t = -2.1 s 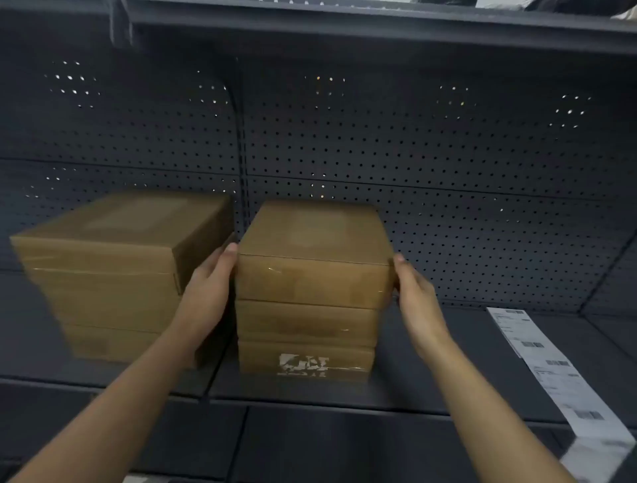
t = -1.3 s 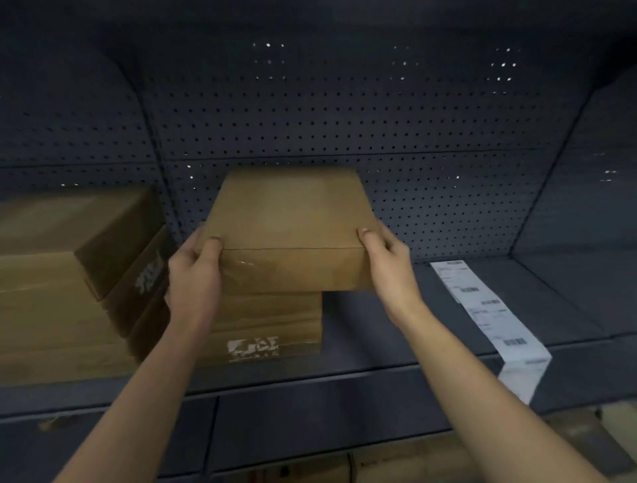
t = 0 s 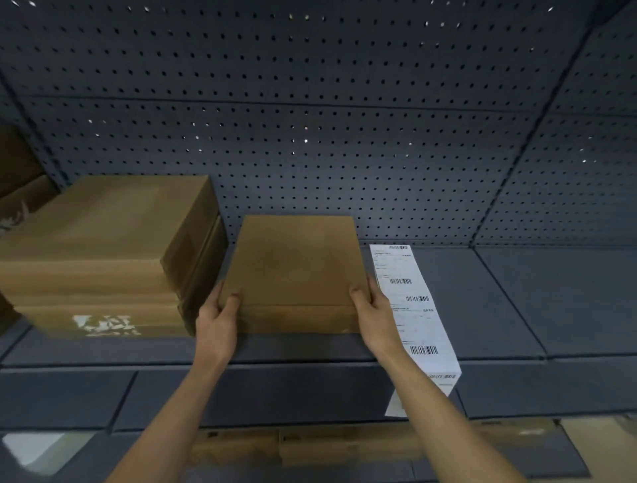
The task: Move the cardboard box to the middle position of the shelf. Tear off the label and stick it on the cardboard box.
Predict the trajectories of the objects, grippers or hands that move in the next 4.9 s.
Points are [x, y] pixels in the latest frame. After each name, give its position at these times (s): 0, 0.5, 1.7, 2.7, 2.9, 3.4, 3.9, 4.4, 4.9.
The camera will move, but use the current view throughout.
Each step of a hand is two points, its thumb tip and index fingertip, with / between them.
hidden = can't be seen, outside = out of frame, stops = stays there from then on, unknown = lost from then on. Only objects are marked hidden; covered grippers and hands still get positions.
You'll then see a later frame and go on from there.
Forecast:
brown cardboard box: [297, 272] [293, 273] [336, 282] stops
white shipping label: [423, 392] [423, 392] [445, 408] [439, 383] [439, 380] [442, 377] [446, 380] [444, 343] [473, 289]
long white label backing strip: [416, 314] [416, 314] [415, 327] [415, 313] [414, 313] [416, 312] [415, 311] [407, 293] [407, 322]
left hand: [238, 286]/[228, 275] [234, 276]/[216, 260] [415, 390]/[419, 380] [421, 360]/[432, 357] [420, 356]/[433, 351] [423, 350]/[435, 345] [426, 335]/[434, 344] [407, 338]/[420, 341] [401, 346]/[406, 355]
right hand: [353, 287]/[356, 272] [367, 270]/[378, 265] [463, 382]/[455, 382] [431, 349]/[422, 335] [429, 350]/[422, 339] [436, 345]/[434, 341] [449, 343]/[444, 343] [483, 301]/[489, 305] [506, 236]/[515, 237]

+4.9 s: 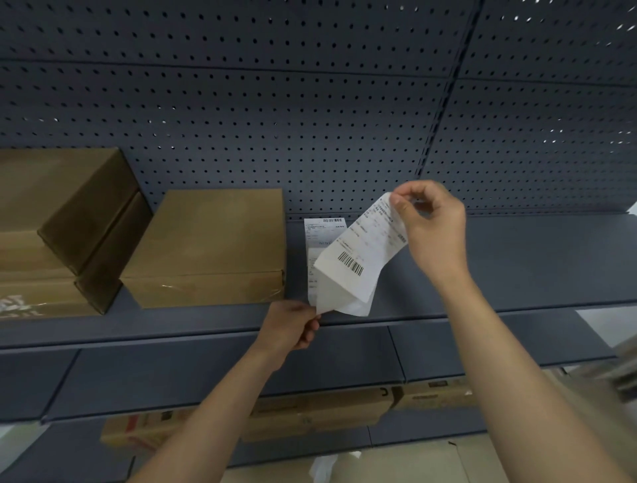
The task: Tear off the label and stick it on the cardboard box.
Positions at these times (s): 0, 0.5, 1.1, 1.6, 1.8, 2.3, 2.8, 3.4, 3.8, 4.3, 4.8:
white shipping label: [362, 248] [401, 196] [337, 213] [297, 245] [273, 243] [193, 208] [188, 206] [199, 211] stops
long white label backing strip: [333, 291] [338, 276] [340, 313] stops
left hand: [315, 311]/[319, 320] [315, 316]/[312, 334] [276, 255]/[280, 247] [261, 237]/[270, 241] [240, 234]/[251, 238] [167, 210]/[177, 210] [169, 217]/[177, 209] [187, 238]/[192, 219] [190, 247]/[192, 221] [191, 248]/[191, 213] [188, 244]/[189, 208]
right hand: [394, 195]/[395, 194] [441, 149]/[439, 146] [367, 174]/[366, 172] [306, 197]/[304, 193] [282, 195]/[275, 178] [240, 205]/[237, 215] [222, 216]/[222, 217] [225, 230]/[230, 223] [228, 235]/[232, 225] [227, 238]/[228, 226] [224, 239]/[229, 225]

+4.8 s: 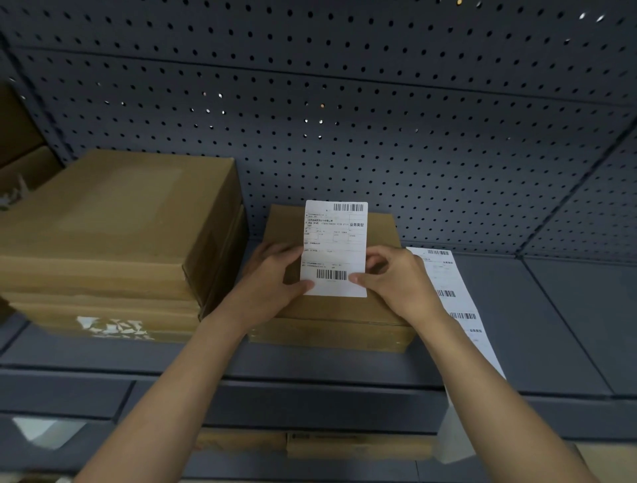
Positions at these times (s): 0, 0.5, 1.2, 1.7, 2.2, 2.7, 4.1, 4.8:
white shipping label: [334, 249] [332, 259] stops
left hand: [311, 278]/[311, 236] [316, 277]/[279, 223] [311, 224]/[288, 213] [303, 222]/[284, 202] [291, 240]/[281, 226] [279, 239]/[273, 224] [275, 241]/[273, 226] [275, 241]/[267, 229]
right hand: [349, 277]/[353, 260] [349, 282]/[373, 239] [350, 225]/[369, 227] [344, 241]/[346, 229] [317, 270]/[318, 228] [295, 323]/[286, 256] [310, 371]/[290, 282] [330, 282]/[329, 230]

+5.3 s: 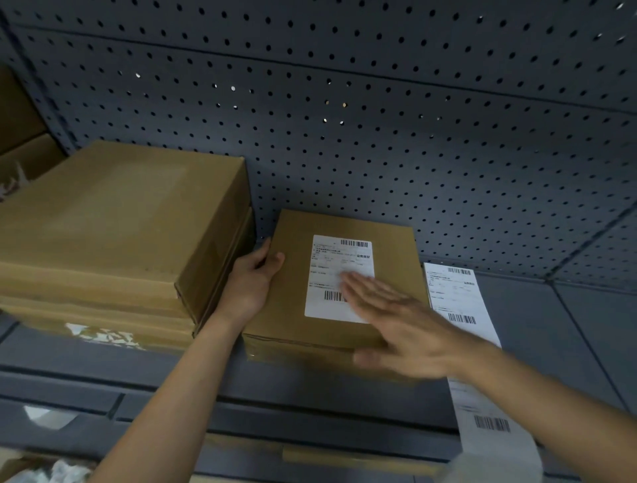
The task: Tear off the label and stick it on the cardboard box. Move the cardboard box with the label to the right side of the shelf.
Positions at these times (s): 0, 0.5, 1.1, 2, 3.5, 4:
brown cardboard box: [341, 292] [341, 292] [342, 296] [486, 316] [636, 336] [622, 329]
white shipping label: [340, 278] [340, 278] [342, 281] [500, 304] outside outside
left hand: [281, 252]/[277, 234] [284, 248]/[274, 231] [272, 305]/[270, 278] [405, 313]/[397, 271] outside/[606, 315] outside
right hand: [350, 358]/[341, 278] [354, 286]/[366, 235] [413, 320]/[409, 303] [615, 391]/[616, 357] outside outside

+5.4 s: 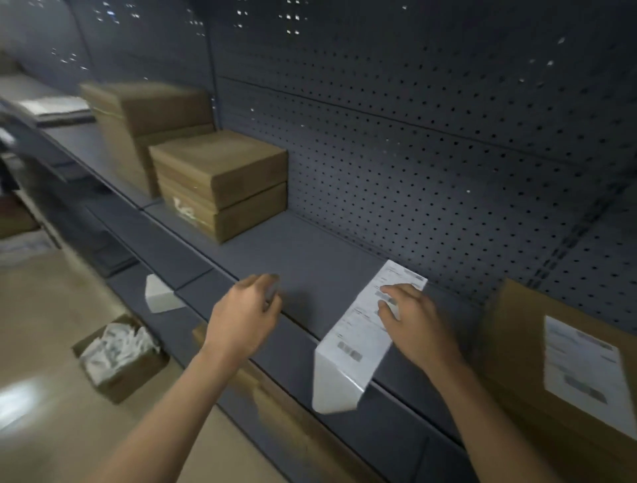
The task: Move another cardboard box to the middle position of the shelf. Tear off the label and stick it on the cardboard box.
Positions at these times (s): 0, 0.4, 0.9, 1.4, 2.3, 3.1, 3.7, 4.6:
brown cardboard box: [219, 166] [219, 166] [219, 166] [207, 158] [228, 163] [302, 222] [300, 237] [297, 236]
left hand: [280, 288]/[279, 273] [121, 260]/[124, 258] [116, 180]/[118, 174] [165, 135]/[168, 135] [184, 134]/[203, 139] [261, 198]/[267, 198] [262, 215]/[269, 216] [302, 279]/[308, 279]
right hand: [382, 302]/[383, 288] [221, 245]/[227, 230] [205, 170]/[227, 168] [221, 148]/[253, 154] [238, 168]/[254, 162] [328, 236]/[339, 223] [324, 252]/[336, 242] [343, 312]/[342, 304]

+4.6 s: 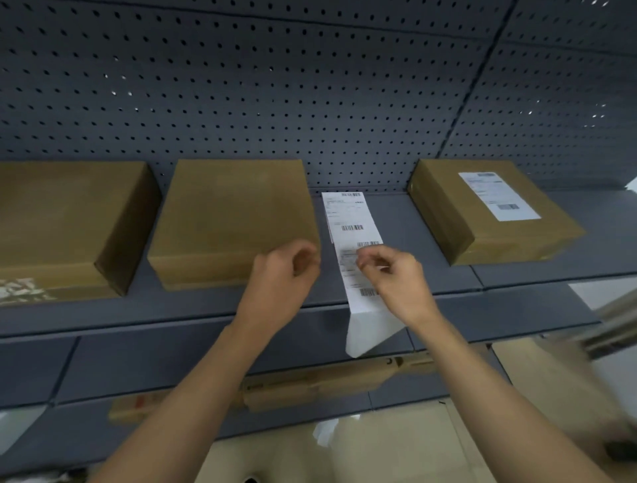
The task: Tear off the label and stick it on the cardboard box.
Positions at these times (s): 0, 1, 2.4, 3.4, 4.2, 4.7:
white shipping label: [362, 276] [372, 267] [381, 250] [406, 203] [387, 179] [314, 200]
long white label backing strip: [360, 271] [370, 274] [375, 292] [350, 275] [376, 264] [376, 264]
left hand: [314, 260]/[317, 256] [366, 303]/[374, 301] [355, 291]/[358, 290] [319, 301]/[326, 305] [340, 273]/[345, 276] [315, 211]/[324, 223]
right hand: [363, 263]/[356, 257] [371, 298]/[366, 293] [403, 228]/[397, 231] [455, 171]/[448, 173] [449, 161]/[444, 160] [334, 239]/[326, 236]

